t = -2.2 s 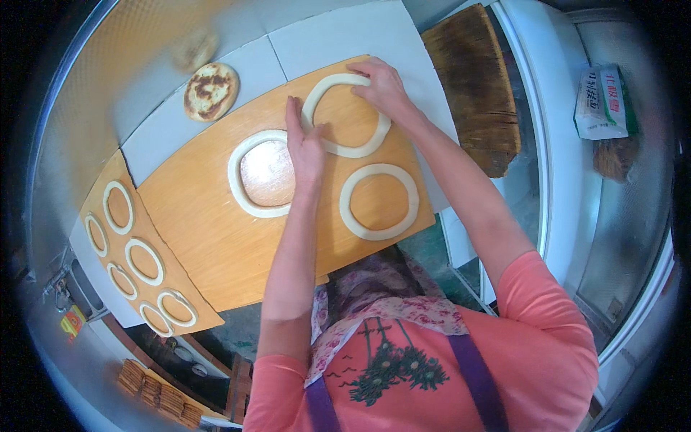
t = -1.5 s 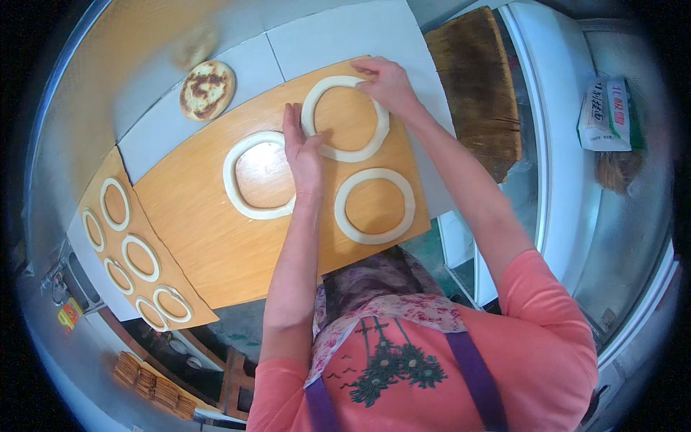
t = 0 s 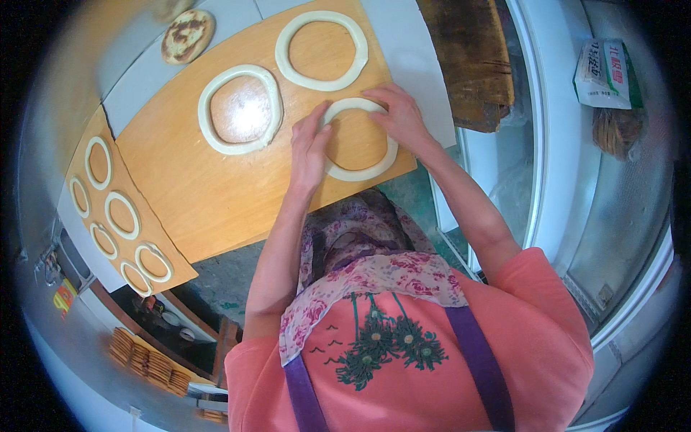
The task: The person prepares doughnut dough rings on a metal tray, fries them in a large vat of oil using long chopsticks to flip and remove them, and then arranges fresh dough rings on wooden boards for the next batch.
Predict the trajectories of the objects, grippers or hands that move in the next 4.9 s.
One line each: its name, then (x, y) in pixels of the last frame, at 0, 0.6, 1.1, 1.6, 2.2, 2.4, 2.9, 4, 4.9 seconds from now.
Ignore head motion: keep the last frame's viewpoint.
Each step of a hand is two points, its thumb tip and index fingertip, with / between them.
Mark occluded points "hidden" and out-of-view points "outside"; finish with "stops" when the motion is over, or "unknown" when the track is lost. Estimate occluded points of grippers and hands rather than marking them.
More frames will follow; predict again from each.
raw dough ring: (153, 262) (153, 262) (153, 262) (153, 262) (161, 252) (161, 248) (148, 266) (164, 257) (164, 257)
left hand: (329, 127)/(327, 106) (316, 148)/(308, 127) (296, 181)/(285, 160) (187, 289)/(179, 282) (163, 252)/(164, 247) (161, 252)/(159, 251) (151, 273)/(145, 270) (123, 228)/(113, 222) (116, 225)/(101, 219)
right hand: (376, 113)/(367, 96) (382, 114)/(375, 96) (398, 98)/(399, 82) (194, 246)/(193, 225) (165, 243)/(160, 232) (165, 239)/(166, 224) (165, 259)/(155, 259) (143, 210)/(145, 197) (116, 200)/(108, 187)

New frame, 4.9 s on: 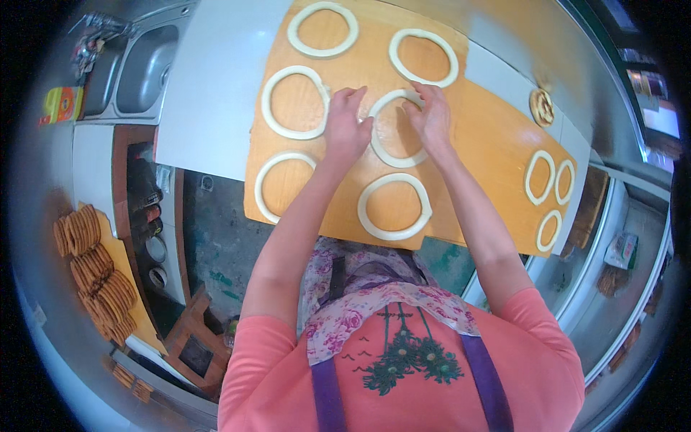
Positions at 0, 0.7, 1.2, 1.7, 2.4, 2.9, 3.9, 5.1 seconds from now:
raw dough ring: (296, 103) (304, 105) (300, 105) (286, 114) (286, 114) hidden hidden hidden
pair of long wooden chopsticks: hidden hidden hidden hidden hidden outside (218, 418) outside
left hand: (363, 118)/(357, 90) (277, 95)/(277, 79) (274, 92)/(271, 75) (266, 222)/(255, 201) (313, 312)/(296, 305) (331, 364)/(321, 368) (336, 386)/(342, 389) (320, 390)/(326, 392)
right hand: (407, 106)/(412, 85) (336, 93)/(340, 82) (332, 90)/(341, 83) (328, 184)/(324, 173) (343, 100)/(332, 81) (243, 306)/(235, 296) (206, 400)/(207, 401) outside/(194, 431)

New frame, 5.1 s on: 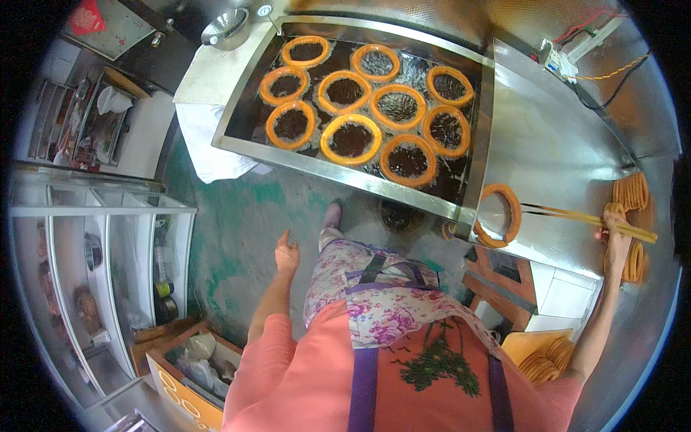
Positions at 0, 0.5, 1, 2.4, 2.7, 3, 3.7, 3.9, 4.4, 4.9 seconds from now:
pair of long wooden chopsticks: (588, 219) (547, 151) (434, 193) (495, 179) (562, 245) (580, 281) (462, 129) (456, 136) (436, 204) (444, 185)
golden fried dough ring: (408, 160) (408, 160) (410, 160) (461, 122) (547, 187) (567, 240) (573, 218) stops
golden fried dough ring: (446, 131) (446, 131) (446, 131) (446, 131) (446, 131) (446, 131) (446, 133) (439, 146) (421, 170) (425, 128)
left hand: (294, 244)/(287, 230) (266, 215)/(265, 208) (272, 199)/(273, 192) (278, 215)/(277, 208) (284, 211)/(282, 201) (281, 218)/(278, 209) (274, 220)/(273, 214) (269, 214)/(267, 206) (266, 199)/(263, 190) (267, 197)/(266, 187)
right hand: (608, 214)/(606, 216) (617, 246)/(614, 235) (450, 206)/(450, 209) (516, 230)/(510, 229) (558, 312)/(554, 306) (583, 321)/(579, 322) (466, 137)/(472, 140) (464, 142)/(466, 147) (452, 221)/(453, 223) (465, 236)/(461, 232)

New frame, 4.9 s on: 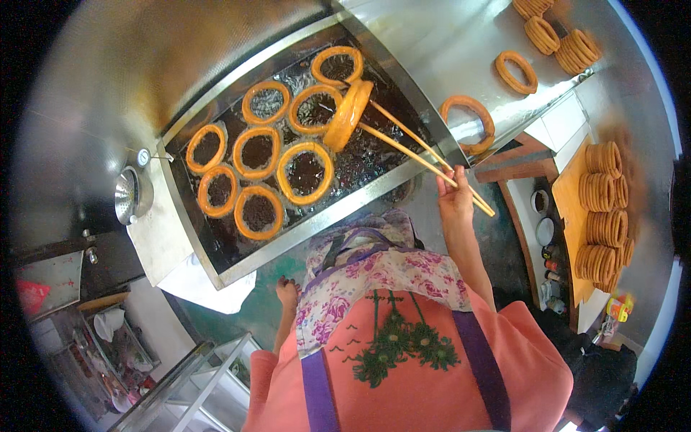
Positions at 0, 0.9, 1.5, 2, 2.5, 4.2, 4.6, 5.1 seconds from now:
pair of long wooden chopsticks: (416, 151) (493, 87) (534, 54) (548, 48) (558, 62) (266, 154) (257, 121) (305, 94)
golden fried dough ring: (349, 116) (406, 51) (474, 31) (492, 35) stops
golden fried dough ring: (218, 191) (218, 191) (218, 191) (218, 191) (218, 191) (216, 189) (201, 159) (241, 127)
left hand: (291, 280)/(282, 274) (305, 271)/(296, 266) (317, 283)/(307, 279) (328, 291)/(318, 289) (338, 287)/(330, 285) (317, 314)/(311, 315) (320, 311)/(313, 311) (322, 299)/(314, 299)
right hand: (462, 168)/(456, 168) (535, 112)/(528, 110) (546, 52)/(545, 54) (562, 46)/(562, 45) (562, 57)/(564, 53) (282, 134)/(280, 139) (283, 100)/(280, 104) (333, 74)/(331, 78)

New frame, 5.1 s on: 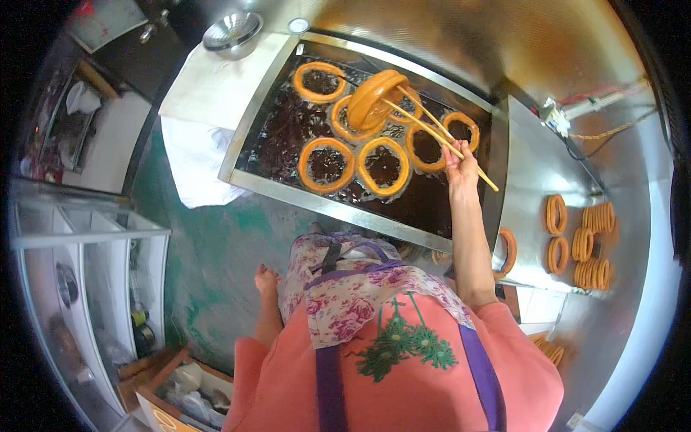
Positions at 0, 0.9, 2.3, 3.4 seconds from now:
pair of long wooden chopsticks: (434, 131) (353, 130) (395, 168) (392, 88)
golden fried dough ring: (377, 99) (296, 118) stops
left hand: (270, 270)/(262, 264) (274, 295)/(265, 291) (274, 290)/(266, 286) (267, 296)/(259, 293)
right hand: (463, 140)/(459, 141) (375, 129)/(371, 130) (411, 156)/(409, 158) (394, 79)/(395, 82)

